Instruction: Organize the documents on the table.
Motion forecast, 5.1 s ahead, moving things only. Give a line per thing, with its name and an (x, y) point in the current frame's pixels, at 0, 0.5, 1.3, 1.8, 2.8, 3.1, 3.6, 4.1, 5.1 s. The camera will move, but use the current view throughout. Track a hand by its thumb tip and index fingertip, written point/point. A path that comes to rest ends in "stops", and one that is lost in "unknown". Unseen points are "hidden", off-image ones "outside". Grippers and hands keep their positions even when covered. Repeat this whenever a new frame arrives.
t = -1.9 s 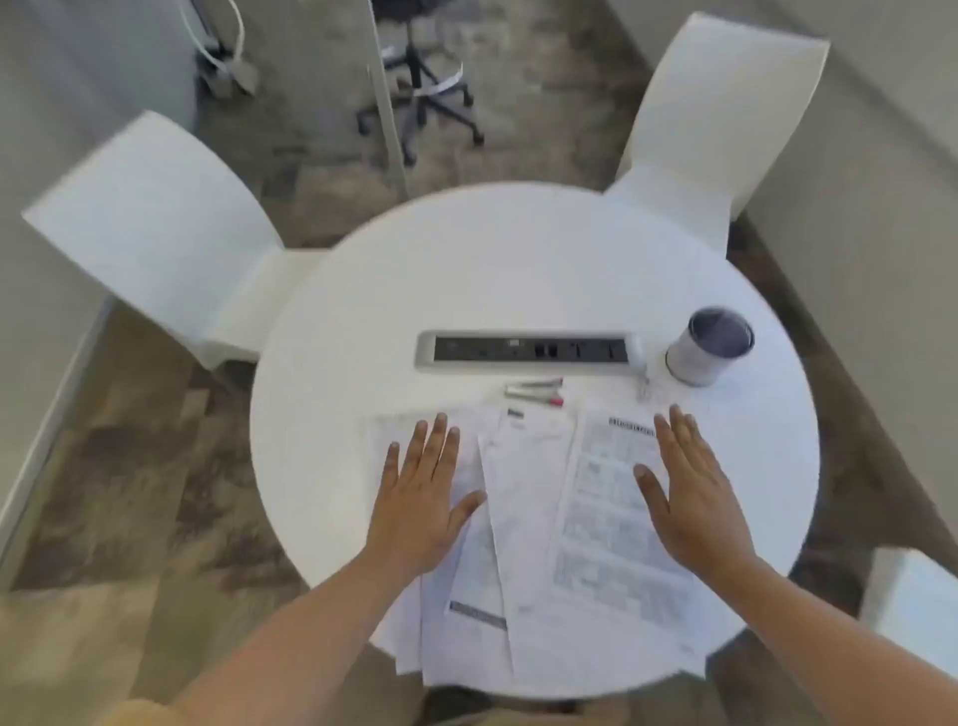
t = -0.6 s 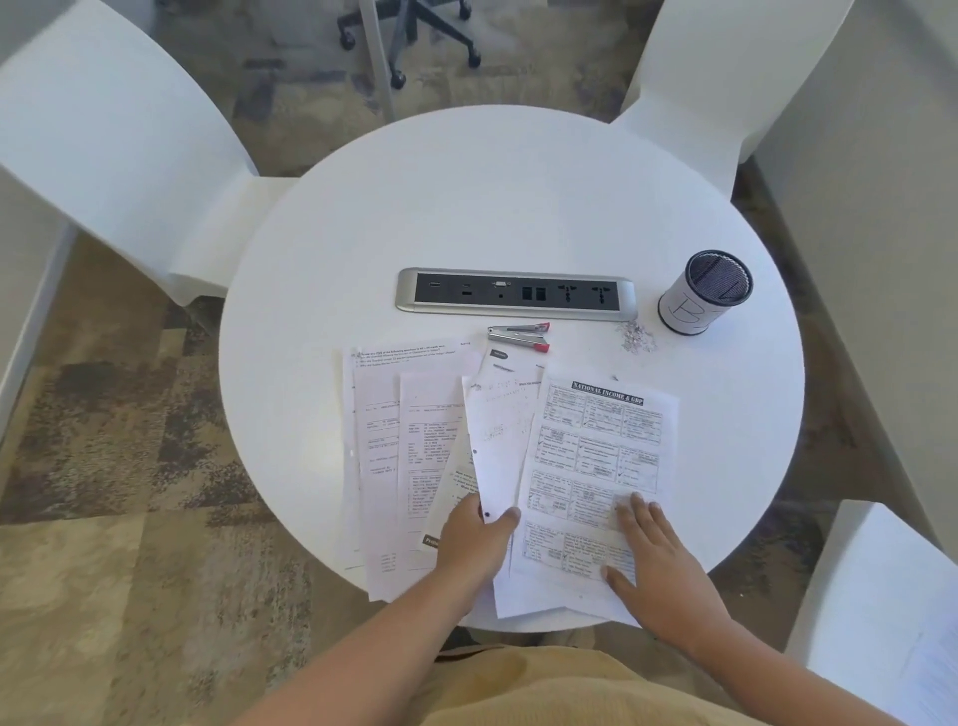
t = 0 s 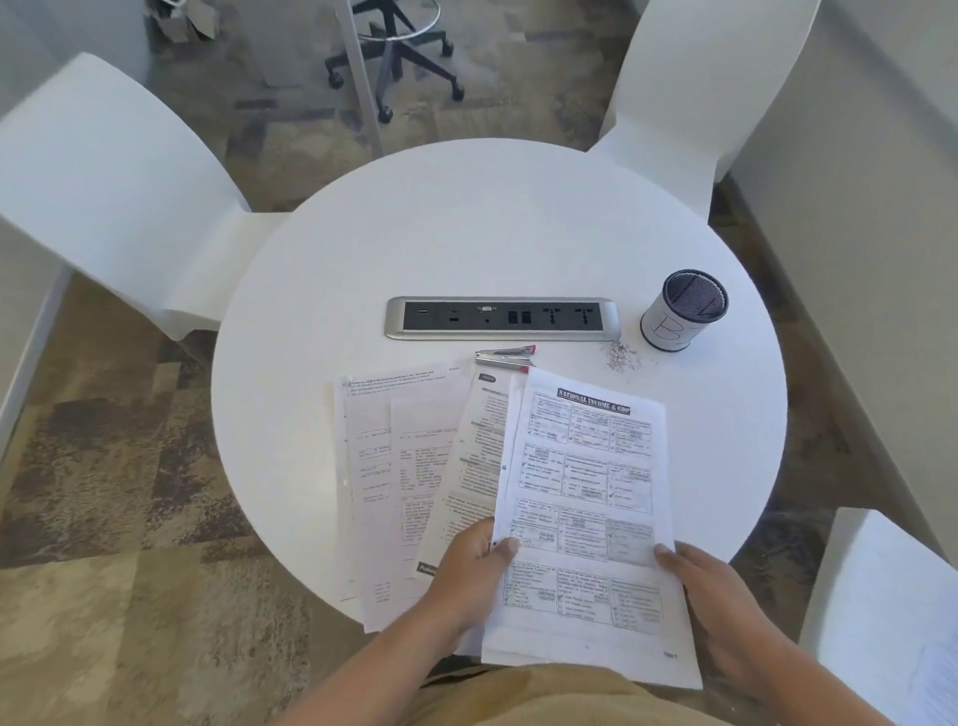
"National Income & GDP" printed sheets: (590, 521) (579, 536) (636, 526) (655, 512) (633, 515) (613, 497) (573, 498) (651, 478) (551, 540)
text sheets with black footer banner: (472, 464) (472, 464) (499, 487) (508, 479) (482, 515) (472, 488) (452, 522) (485, 514) (441, 524)
left hand: (514, 535)/(531, 522) (488, 522)/(498, 528) (482, 528)/(403, 488) (502, 539)/(436, 505) (455, 557)/(448, 561) (480, 559)/(479, 541) (466, 525)/(485, 518) (432, 485)/(452, 484) (425, 515)/(443, 504)
right hand: (657, 552)/(641, 555) (647, 557)/(635, 547) (694, 562)/(685, 552) (715, 553)/(700, 541) (701, 553)/(685, 538) (677, 532)/(662, 518) (617, 548)/(606, 531) (682, 526)/(678, 521) (593, 579)/(592, 558)

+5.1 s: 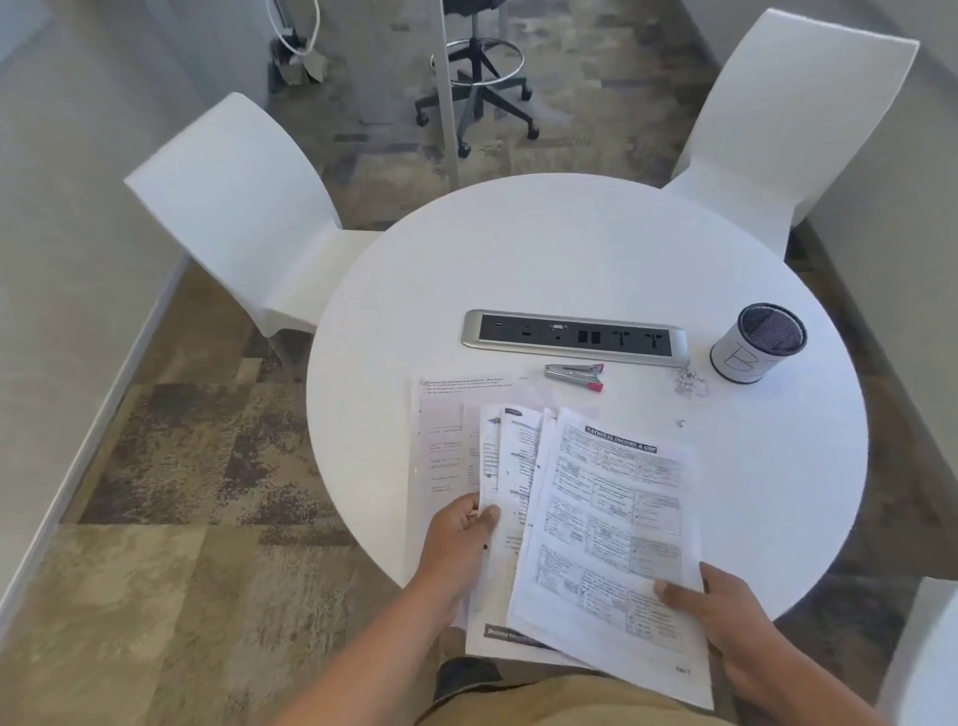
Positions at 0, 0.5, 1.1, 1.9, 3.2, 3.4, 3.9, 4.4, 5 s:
"National Income & GDP" printed sheets: (614, 546) (692, 480) (612, 489) (630, 524) (723, 546) (718, 536) (707, 535) (633, 544) (647, 555)
text sheets with black footer banner: (509, 516) (550, 489) (493, 488) (511, 447) (615, 440) (611, 432) (605, 432) (545, 465) (561, 471)
form sheets with triangular stamp: (443, 457) (443, 457) (443, 457) (443, 457) (446, 485) (447, 481) (436, 479) (446, 474) (469, 479)
invoice sheet with round stamp: (496, 451) (496, 451) (496, 451) (496, 451) (496, 451) (496, 451) (496, 451) (469, 455) (500, 475)
left hand: (496, 505)/(513, 497) (505, 492)/(519, 478) (520, 450)/(566, 443) (541, 494)/(539, 466) (471, 438)/(430, 385) (451, 424)/(428, 383) (439, 407)/(408, 378) (452, 504)/(452, 494) (438, 478)/(453, 473)
right hand: (653, 592)/(652, 573) (718, 555)/(696, 521) (664, 538)/(648, 510) (673, 554)/(654, 520) (760, 555)/(763, 538) (755, 584)/(756, 553) (738, 583)/(742, 563) (658, 575)/(663, 575) (677, 578)/(681, 577)

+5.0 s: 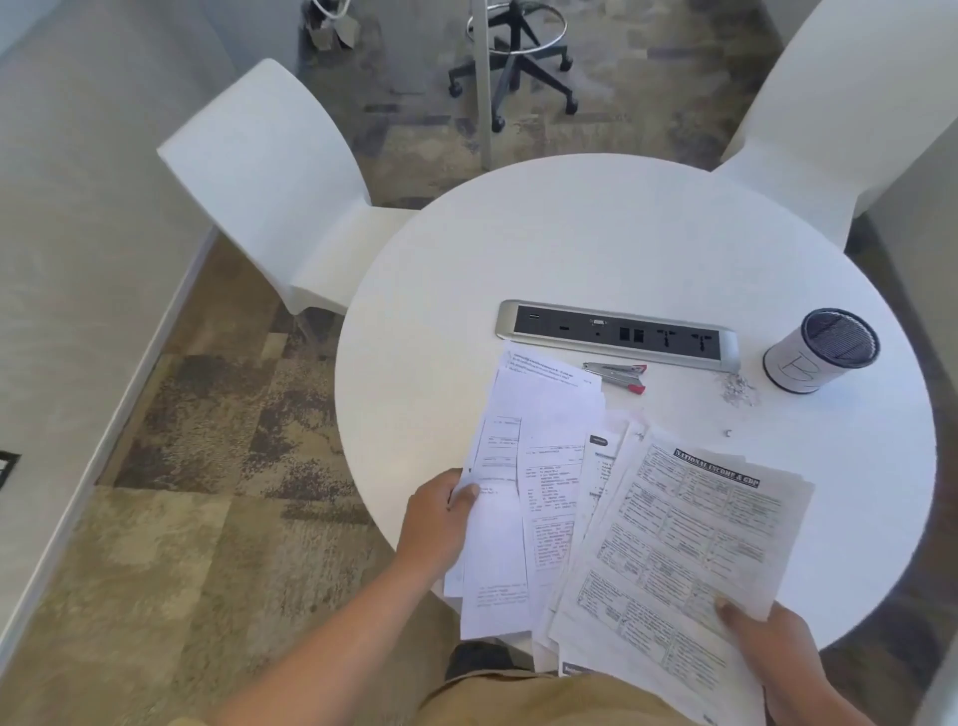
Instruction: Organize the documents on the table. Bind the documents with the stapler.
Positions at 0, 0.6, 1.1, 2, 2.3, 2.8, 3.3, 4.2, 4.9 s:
"National Income & GDP" printed sheets: (686, 572) (722, 554) (747, 469) hidden hidden hidden hidden hidden hidden
text sheets with black footer banner: (596, 476) (624, 447) hidden hidden hidden hidden hidden hidden hidden
form sheets with triangular stamp: (506, 486) (444, 443) (534, 427) (656, 479) (705, 389) (702, 462) (695, 427) (663, 510) (504, 463)
invoice sheet with round stamp: (554, 501) (638, 582) stops
left hand: (471, 480)/(486, 476) (368, 440)/(380, 446) (424, 405)/(443, 399) (585, 456)/(589, 426) (606, 422)/(613, 386) (599, 416)/(635, 408) (550, 387)/(501, 329) (556, 478)/(551, 392) (461, 429)/(478, 428)
right hand: (719, 600)/(722, 598) (756, 590)/(758, 591) (737, 509)/(724, 502) (743, 500)/(721, 463) (757, 455)/(756, 439) (797, 448)/(907, 328) (841, 467)/(815, 457) (758, 473)/(734, 472) (690, 549)/(736, 531)

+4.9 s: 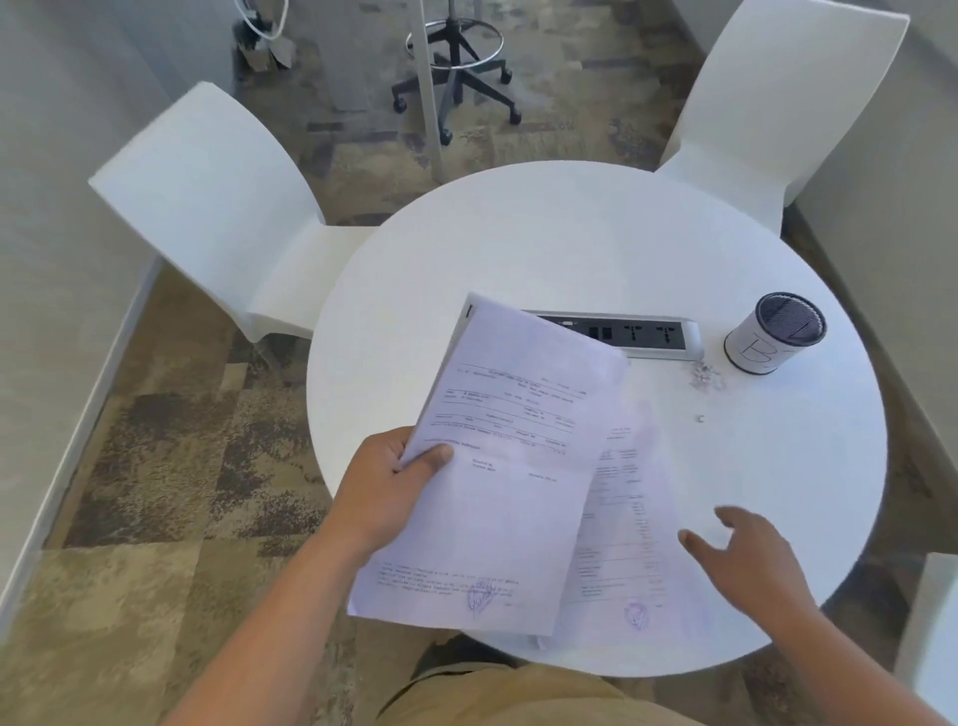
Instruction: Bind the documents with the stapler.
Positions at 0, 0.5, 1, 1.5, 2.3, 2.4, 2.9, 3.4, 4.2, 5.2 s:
form sheets with triangular stamp: (494, 472) (442, 431) (451, 435) (474, 457) (499, 495) (476, 475) (565, 617) hidden hidden hidden
invoice sheet with round stamp: (626, 531) (575, 508) (577, 491) (626, 492) (873, 350) (796, 331) (593, 396) (687, 340) (693, 360) (707, 366)
left hand: (447, 442)/(464, 439) (392, 409)/(405, 404) (407, 411)/(416, 405) (431, 433)/(439, 426) (462, 477)/(468, 477) (468, 462)/(474, 459) (510, 419)/(538, 431) (538, 415)/(560, 397) (572, 365)/(574, 365) (573, 412)/(624, 399)
right hand: (678, 534)/(718, 510) (627, 567)/(692, 557) (626, 561)/(678, 533) (662, 526)/(680, 508) (761, 469)/(739, 449) (755, 467)/(705, 440) (640, 444)/(646, 428) (671, 423)/(671, 425) (682, 419)/(691, 390) (694, 429)/(660, 389)

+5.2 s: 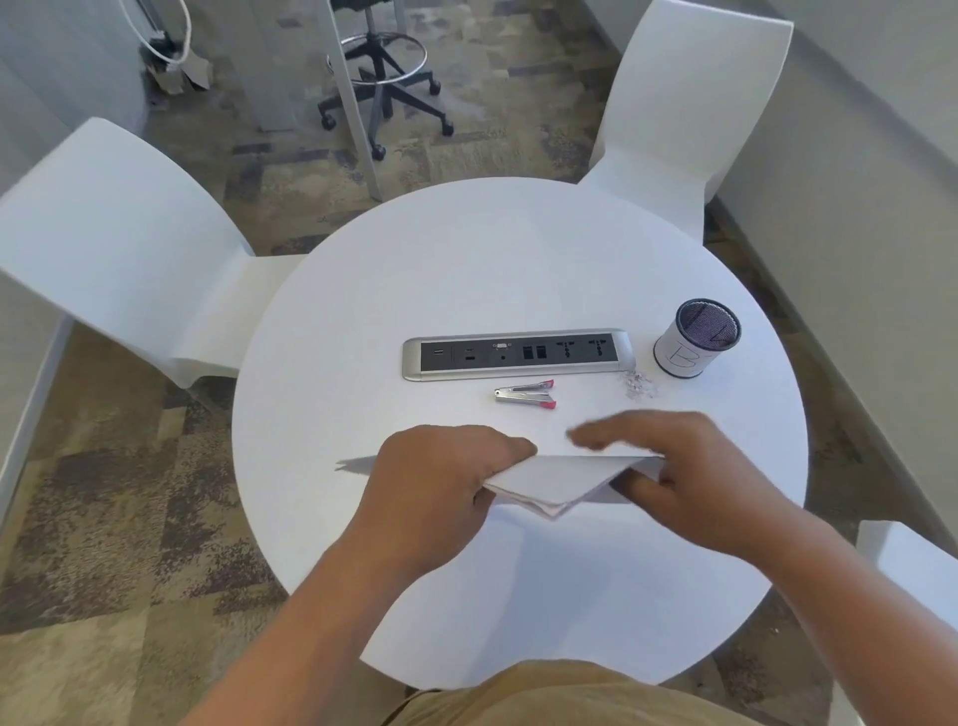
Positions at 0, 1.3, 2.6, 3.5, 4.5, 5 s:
small silver and pink stapler: (525, 394) (525, 394) (523, 393) (489, 348) (482, 377) (482, 387)
invoice sheet with round stamp: (546, 479) (550, 462) (426, 498) (436, 476) (437, 494) (436, 496)
left hand: (485, 468)/(537, 445) (439, 468)/(438, 436) (414, 418)/(427, 425) (423, 406)/(437, 419) (433, 416)/(448, 430) (431, 414)/(444, 429)
right hand: (610, 467)/(571, 432) (645, 456)/(643, 459) (539, 408)/(532, 383) (491, 369)/(475, 332) (457, 400)/(464, 385) (462, 410)/(452, 375)

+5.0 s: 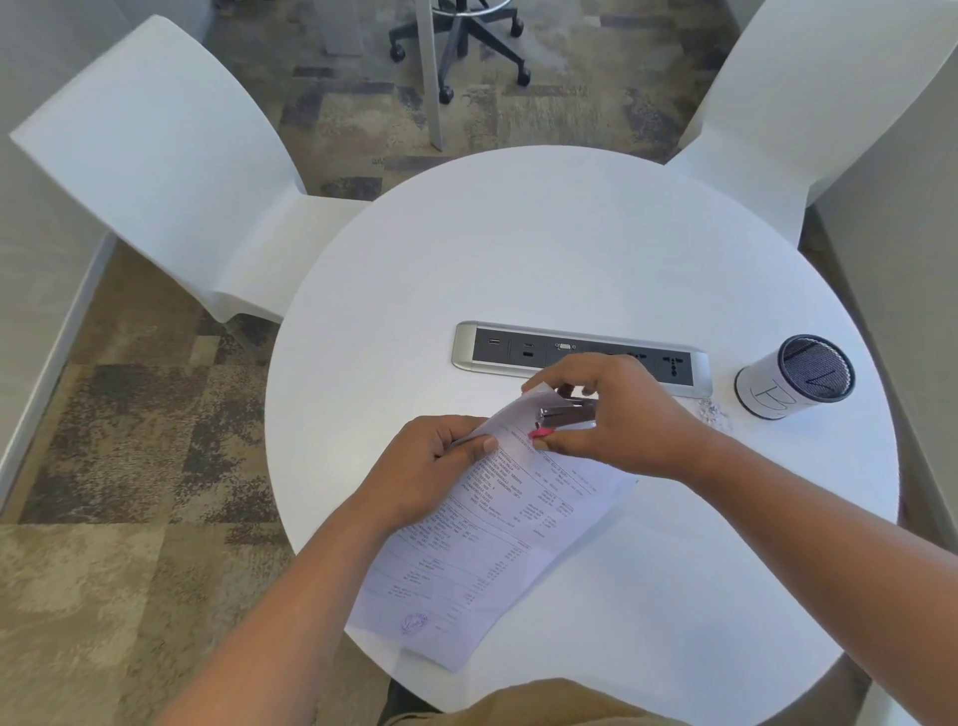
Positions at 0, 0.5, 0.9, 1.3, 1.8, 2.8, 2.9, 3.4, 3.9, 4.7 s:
small silver and pink stapler: (563, 418) (589, 390) (578, 398) (583, 398) (604, 395) hidden hidden hidden hidden hidden
invoice sheet with round stamp: (486, 527) (450, 516) (444, 517) (446, 516) (465, 511) (541, 461) (559, 467) (556, 482) (554, 481) (579, 471)
left hand: (493, 432)/(504, 450) (446, 427)/(462, 440) (437, 427)/(460, 435) (441, 431)/(464, 432) (428, 434)/(495, 393) (445, 463)/(530, 435) (472, 474)/(539, 443) (477, 464)/(541, 461) (461, 477)/(517, 480) (490, 465)/(562, 446)
right hand: (533, 438)/(526, 393) (609, 404)/(602, 374) (599, 417)/(597, 392) (606, 417)/(615, 383) (549, 400)/(526, 433) (570, 474)/(551, 485) (578, 484)/(561, 486) (566, 518)/(546, 493) (575, 509)/(542, 511) (558, 516)/(562, 491)

